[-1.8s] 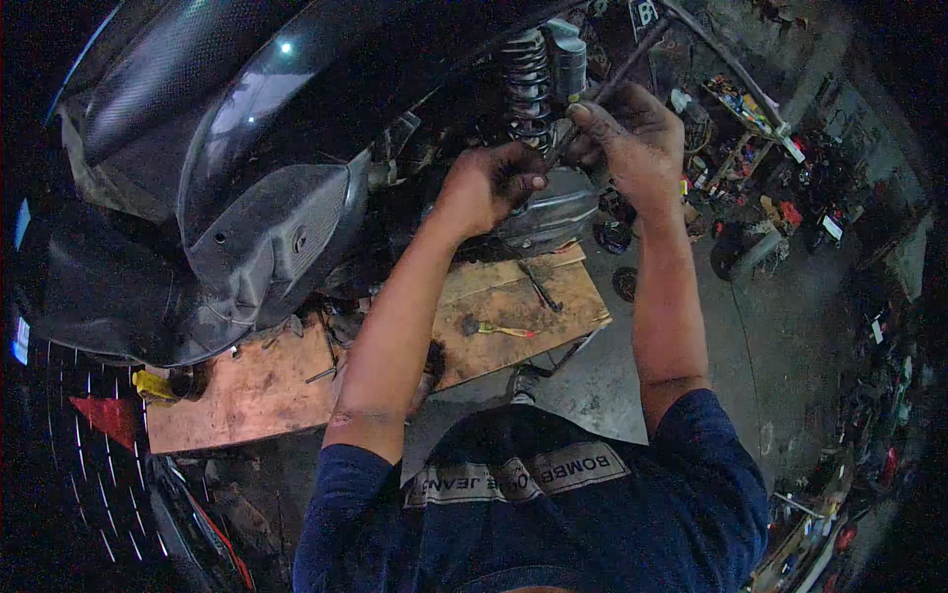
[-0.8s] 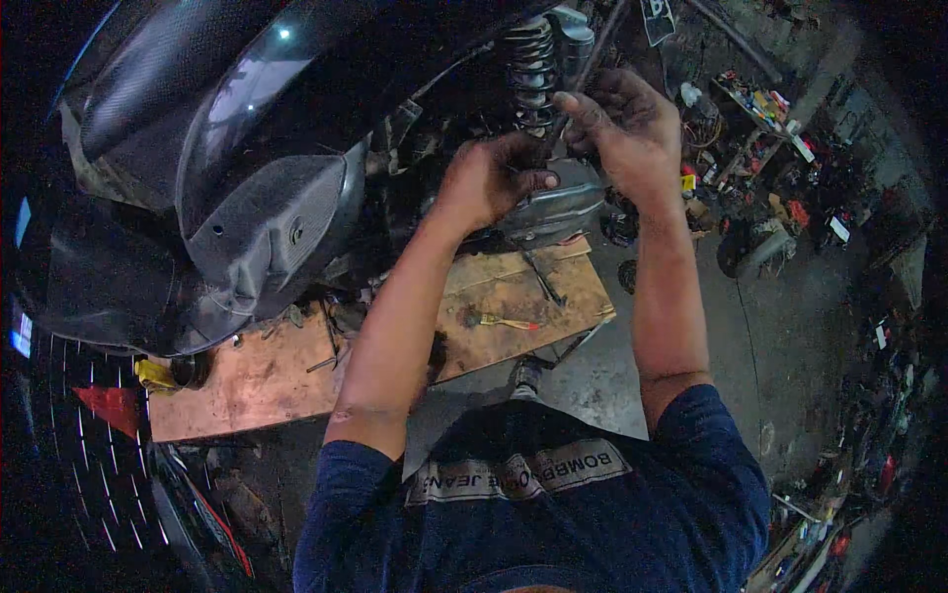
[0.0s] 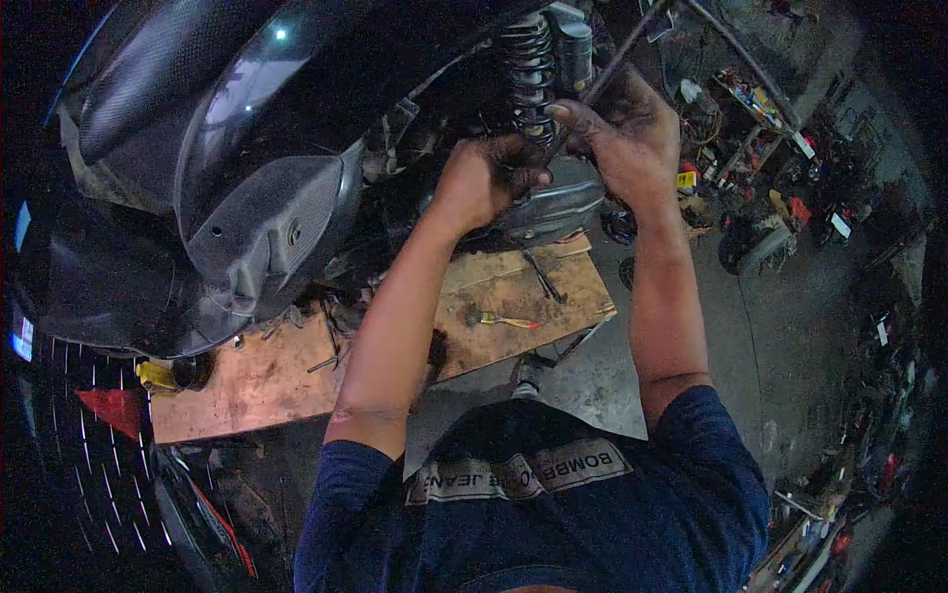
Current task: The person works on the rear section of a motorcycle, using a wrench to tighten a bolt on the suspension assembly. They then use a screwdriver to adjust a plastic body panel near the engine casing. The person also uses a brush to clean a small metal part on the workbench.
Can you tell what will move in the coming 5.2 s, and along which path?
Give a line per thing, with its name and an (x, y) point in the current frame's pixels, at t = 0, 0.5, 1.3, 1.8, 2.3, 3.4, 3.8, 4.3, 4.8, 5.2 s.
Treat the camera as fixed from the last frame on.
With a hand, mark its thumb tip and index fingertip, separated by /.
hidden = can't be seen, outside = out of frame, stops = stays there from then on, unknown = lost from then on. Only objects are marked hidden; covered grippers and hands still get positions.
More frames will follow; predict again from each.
metal T-handle socket wrench: (604, 80) (595, 79) (591, 72) (595, 81) (585, 79) (567, 107) (558, 120) (559, 98) (533, 123) (532, 101)
left hand: (542, 180)/(537, 154) (548, 175)/(536, 152) (543, 177)/(541, 158) (543, 166)/(548, 144) (534, 175)/(539, 159) (637, 5)/outside (643, 19)/outside (656, 3)/outside outside outside
right hand: (558, 105)/(566, 91) (557, 101)/(567, 93) (550, 101)/(559, 85) (554, 116)/(568, 99) (553, 116)/(553, 97) (542, 125)/(560, 87) (535, 110)/(552, 79) (529, 127)/(537, 108) (521, 179)/(518, 162) (511, 183)/(503, 168)

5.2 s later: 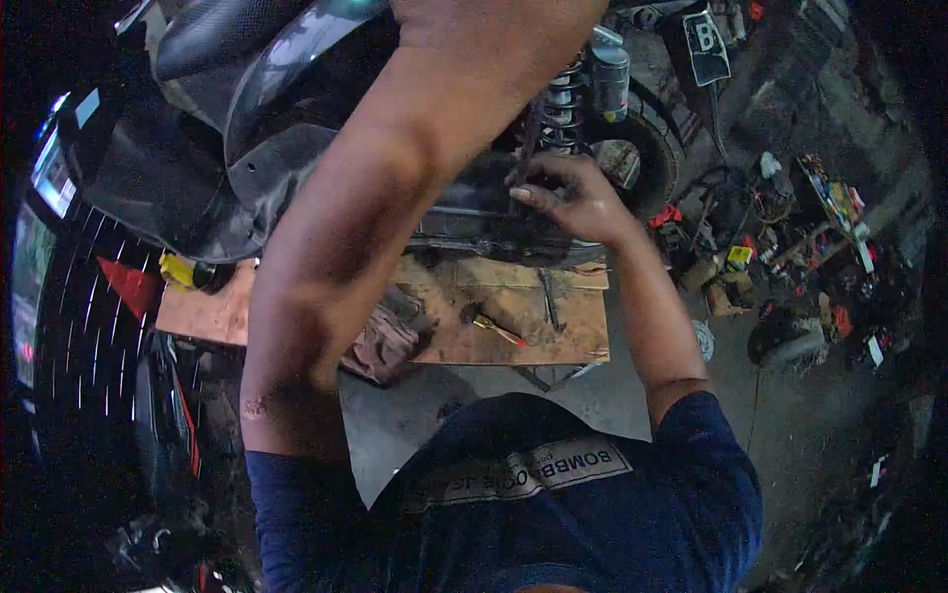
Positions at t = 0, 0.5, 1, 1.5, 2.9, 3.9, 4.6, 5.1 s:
metal T-handle socket wrench: (533, 119) (543, 116) (550, 115) (552, 112) (550, 118) (545, 115) (444, 82) (394, 99)
left hand: outside outside (653, 4)/outside (688, 16)/outside outside outside outside outside
right hand: (517, 197)/(517, 181) (516, 192)/(512, 181) (509, 197)/(509, 183) (509, 201)/(511, 187) (514, 192)/(509, 175) (509, 197)/(506, 179) (441, 168)/(439, 152) (405, 194)/(404, 173)

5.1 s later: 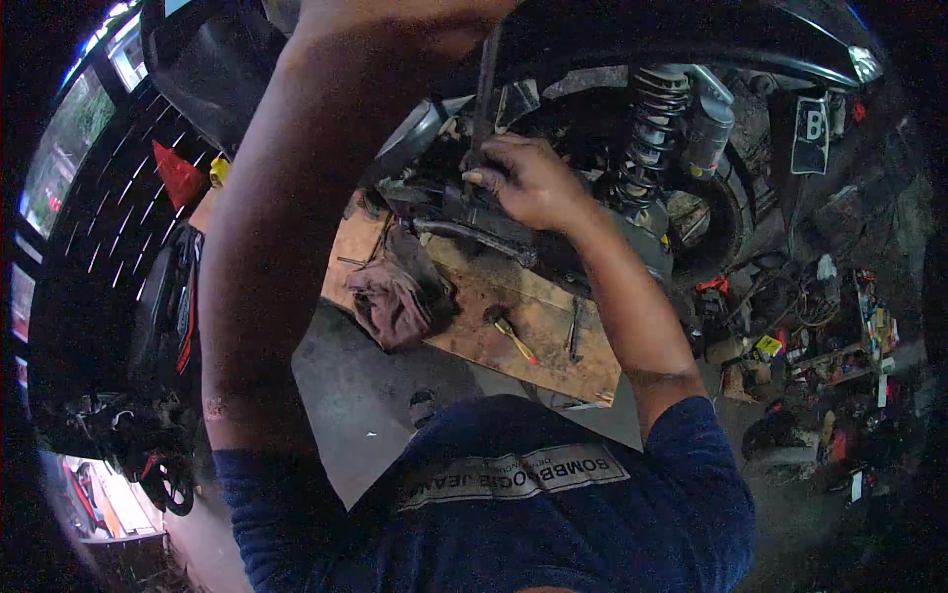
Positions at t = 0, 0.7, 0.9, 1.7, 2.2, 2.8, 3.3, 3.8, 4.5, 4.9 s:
metal T-handle socket wrench: (487, 82) (465, 104) (453, 67) (469, 48) (476, 50) (494, 55) (491, 56) (498, 59) (508, 68) (502, 67)
left hand: outside outside outside outside outside outside outside/(505, 8) (488, 14)/(486, 15) (493, 14)/(488, 11) (437, 21)/(472, 3)

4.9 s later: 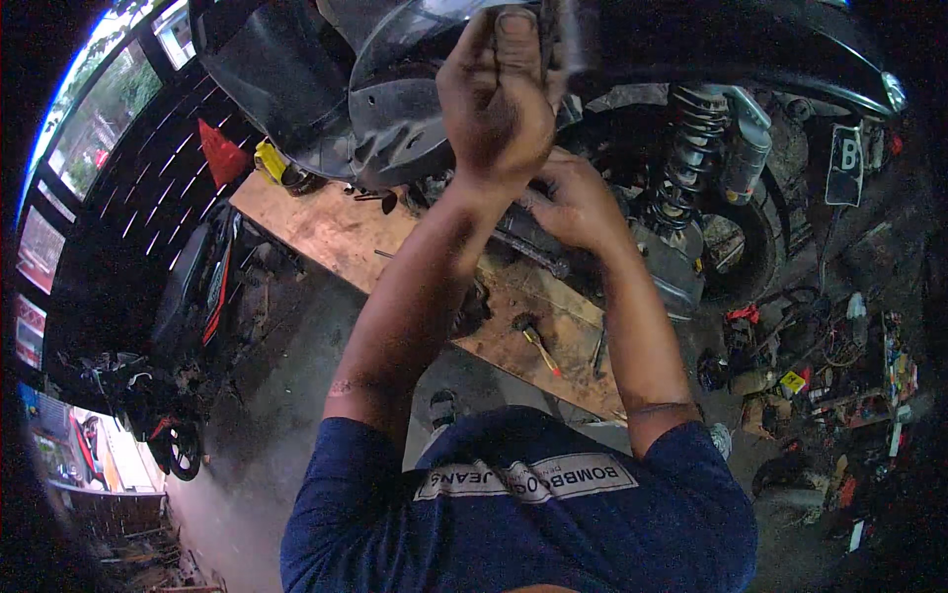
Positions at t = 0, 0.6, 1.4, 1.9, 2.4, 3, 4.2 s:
metal T-handle socket wrench: (541, 77) (541, 80) (538, 81) (538, 85) (523, 78) (514, 83) (526, 83)
left hand: (476, 28)/(511, 12) (490, 25)/(526, 19) (470, 31)/(514, 35) (488, 50)/(508, 36) (507, 40)/(520, 39) (494, 36)/(512, 42) (513, 31)/(552, 60)

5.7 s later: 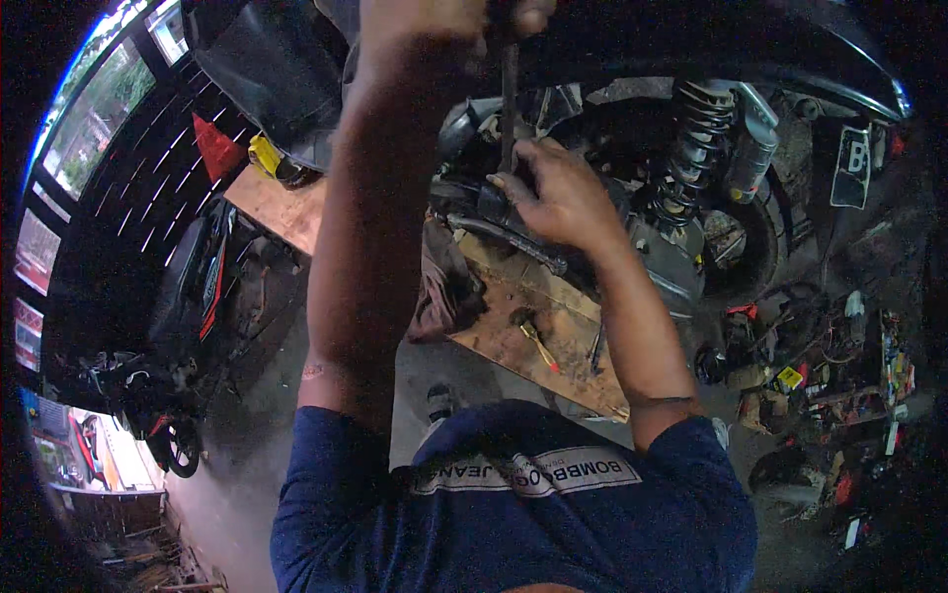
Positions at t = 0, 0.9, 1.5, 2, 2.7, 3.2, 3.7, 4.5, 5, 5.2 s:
metal T-handle socket wrench: (510, 92) (527, 99) (529, 93) (518, 102) (446, 324) (467, 309) stops
small brush with yellow and red handle: (535, 339) (535, 339) (535, 339) (535, 339) (535, 339) (535, 339) (535, 339) (530, 330) (454, 287) (439, 227)
left hand: outside outside outside outside (395, 295)/(377, 291) (428, 293)/(417, 281) (497, 343)/(496, 338) (523, 358)/(510, 352) (453, 315)/(439, 300) (430, 255)/(422, 238)
right hand: (499, 182)/(514, 152) (497, 179)/(507, 146) (498, 180)/(509, 153) (505, 173)/(517, 145) (503, 350)/(505, 330) (594, 352)/(607, 355) (581, 359)/(593, 360) (606, 361)/(612, 349) (662, 314)/(662, 303) (681, 277)/(683, 268)

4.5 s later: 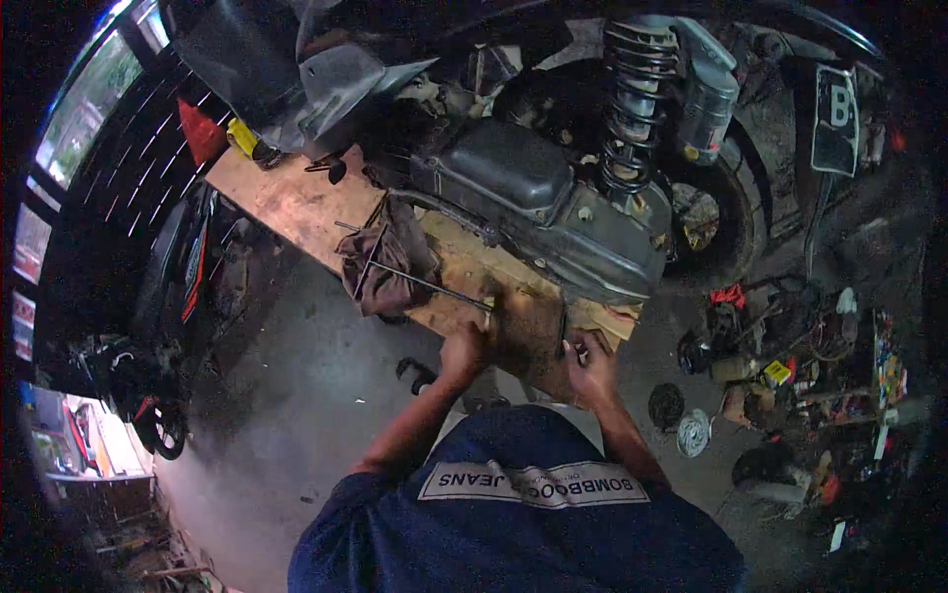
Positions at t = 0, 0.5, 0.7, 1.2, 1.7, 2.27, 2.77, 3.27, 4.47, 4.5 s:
small brush with yellow and red handle: (487, 308) (389, 258) (366, 196) (396, 126) (393, 132) (430, 127) (409, 127) (425, 137) (441, 95) (436, 88)
left hand: (485, 338)/(473, 332) (404, 289)/(391, 274) (376, 227)/(369, 210) (399, 139)/(391, 126) (405, 155)/(414, 135) (421, 149)/(431, 132) (416, 158)/(422, 128) (443, 173)/(442, 128) (344, 120)/(352, 103) (344, 122)/(352, 104)
right hand: (568, 344)/(575, 332) (615, 293)/(616, 281) (639, 253)/(641, 242) (622, 248)/(626, 239) (622, 245)/(628, 237) (626, 249)/(632, 241) (628, 250)/(638, 243) (451, 174)/(448, 122) (458, 106)/(457, 93) (453, 107)/(454, 94)

